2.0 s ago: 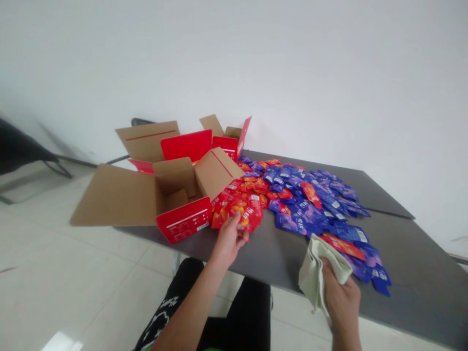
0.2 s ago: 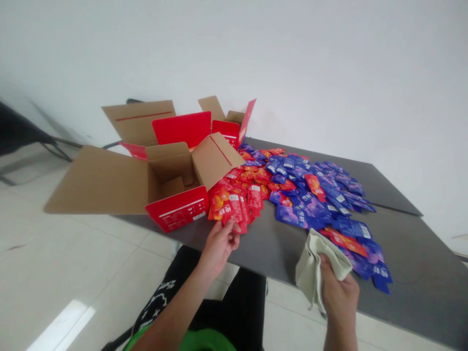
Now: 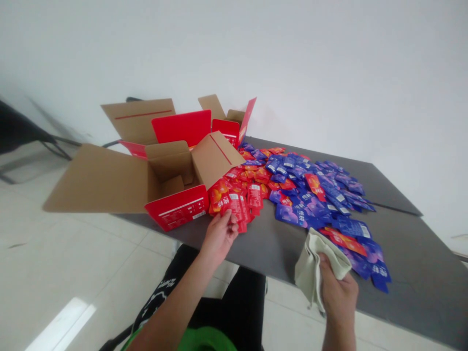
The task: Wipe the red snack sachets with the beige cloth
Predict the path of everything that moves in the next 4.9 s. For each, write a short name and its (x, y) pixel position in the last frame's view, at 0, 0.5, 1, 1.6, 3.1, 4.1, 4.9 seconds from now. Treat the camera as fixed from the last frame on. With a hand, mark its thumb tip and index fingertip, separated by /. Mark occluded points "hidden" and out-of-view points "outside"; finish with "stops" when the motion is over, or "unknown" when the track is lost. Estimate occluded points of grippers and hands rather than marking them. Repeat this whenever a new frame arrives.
beige cloth: (317, 266) (316, 265) (316, 266) (309, 277) (319, 318) (311, 293) (280, 240)
red snack sachet: (345, 241) (345, 241) (345, 241) (345, 241) (350, 229) (277, 246) (269, 251)
left hand: (236, 211)/(229, 216) (235, 216)/(229, 222) (227, 207)/(226, 220) (265, 286)/(251, 304) (341, 224)/(330, 229) (268, 271)/(276, 253) (263, 275)/(270, 272)
right hand: (317, 255)/(322, 255) (316, 255)/(321, 256) (316, 256)/(321, 256) (308, 268)/(305, 269) (326, 332)/(310, 306) (306, 288)/(302, 283) (286, 243)/(275, 225)

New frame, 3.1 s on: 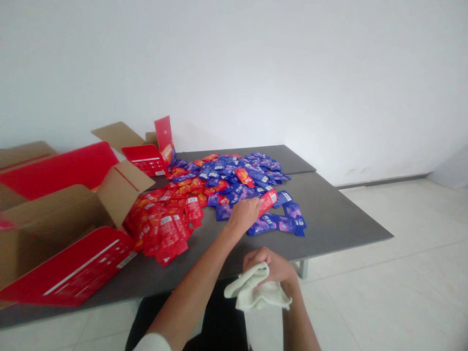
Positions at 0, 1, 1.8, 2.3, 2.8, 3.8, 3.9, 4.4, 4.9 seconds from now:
beige cloth: (254, 290) (247, 272) (221, 239) (221, 243) (216, 249) (212, 257) (220, 240) (227, 230) (223, 229)
red snack sachet: (267, 202) (216, 246) (213, 254) (212, 259) (209, 261) (219, 236) (212, 256) (214, 248) (214, 248)
left hand: (260, 201)/(257, 208) (214, 275)/(216, 254) (211, 282)/(218, 274) stops
right hand: (256, 298)/(249, 283) (241, 270)/(242, 267) (227, 238)/(212, 228) (227, 243)/(214, 232) (224, 249)/(211, 238) (219, 256)/(208, 245) (224, 243)/(214, 232) (229, 231)/(221, 222) (227, 231)/(218, 222)

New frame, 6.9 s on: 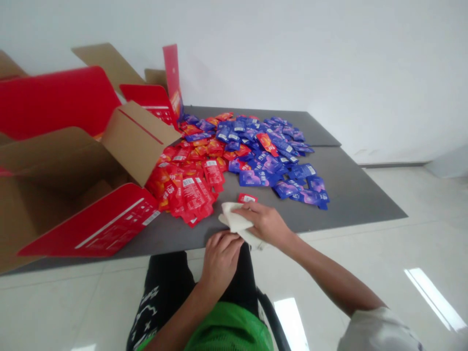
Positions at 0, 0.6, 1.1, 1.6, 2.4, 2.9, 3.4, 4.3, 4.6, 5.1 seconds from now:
beige cloth: (237, 219) (237, 218) (237, 218) (236, 227) (246, 199) (282, 216) (287, 209) stops
red snack sachet: (246, 200) (247, 200) (247, 200) (247, 204) (243, 216) (246, 205) (246, 197) (188, 177) (188, 180) (192, 193)
left hand: (239, 243)/(245, 241) (239, 244)/(246, 239) (240, 244)/(246, 239) (239, 244)/(245, 241) (239, 244)/(248, 238) (266, 236)/(258, 209) (244, 211)/(246, 209) (184, 172)/(186, 181) (178, 179)/(185, 182) (192, 216)/(196, 214)
right hand: (244, 221)/(233, 210) (244, 220)/(233, 211) (243, 220)/(232, 211) (243, 228)/(233, 218) (250, 199)/(242, 190) (284, 206)/(282, 202) (287, 204)/(287, 201) (286, 204)/(286, 204) stops

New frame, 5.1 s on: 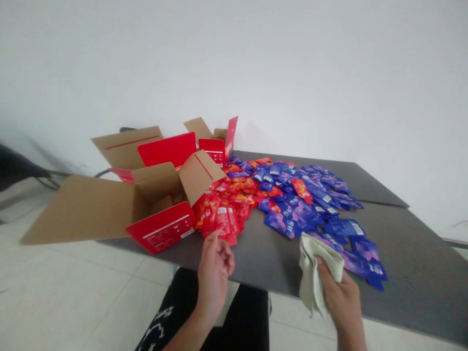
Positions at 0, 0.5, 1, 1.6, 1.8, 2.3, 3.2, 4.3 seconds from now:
left hand: (218, 237)/(221, 238) (265, 207)/(268, 209) (262, 188)/(258, 183) (237, 215)/(250, 209) (230, 213)/(241, 209) (222, 209)/(234, 206) (214, 221)/(227, 209) (144, 264)/(110, 267)

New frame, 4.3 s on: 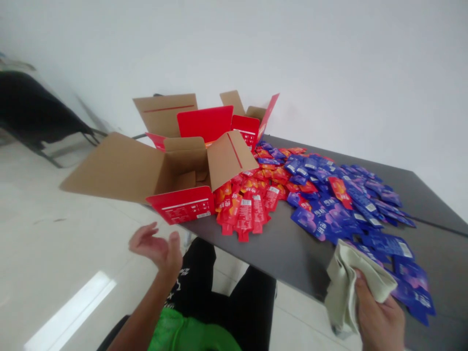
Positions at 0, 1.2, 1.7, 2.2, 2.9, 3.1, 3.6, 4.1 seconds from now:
red snack sachet: (230, 214) (225, 239) (225, 244) (231, 226) (241, 216) (240, 217) (231, 227) (240, 221)
left hand: (178, 232)/(150, 228) (222, 248)/(220, 235) (226, 268)/(224, 233) (224, 235)/(224, 228) (240, 229)/(238, 210) (240, 233)/(236, 215) (225, 245)/(224, 234) (228, 238)/(232, 228)

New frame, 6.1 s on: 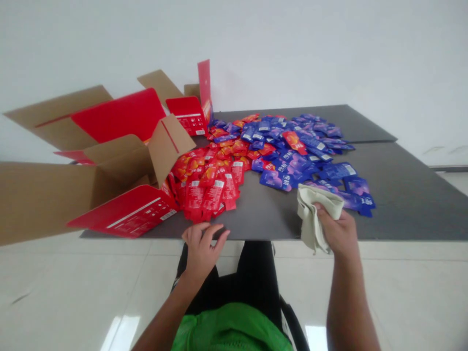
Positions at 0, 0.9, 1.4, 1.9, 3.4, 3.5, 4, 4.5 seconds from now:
beige cloth: (314, 214) (313, 230) (313, 232) (312, 230) (295, 203) (274, 203) (266, 193) (263, 191)
left hand: (226, 231)/(222, 226) (250, 147)/(244, 143) (250, 143)/(244, 138) unknown
right hand: (312, 207)/(314, 205) (310, 221)/(305, 221) (312, 222)/(307, 225) (312, 222)/(307, 222) (295, 195)/(292, 190) (276, 202)/(272, 191) (269, 194)/(258, 184) (266, 193)/(256, 184)

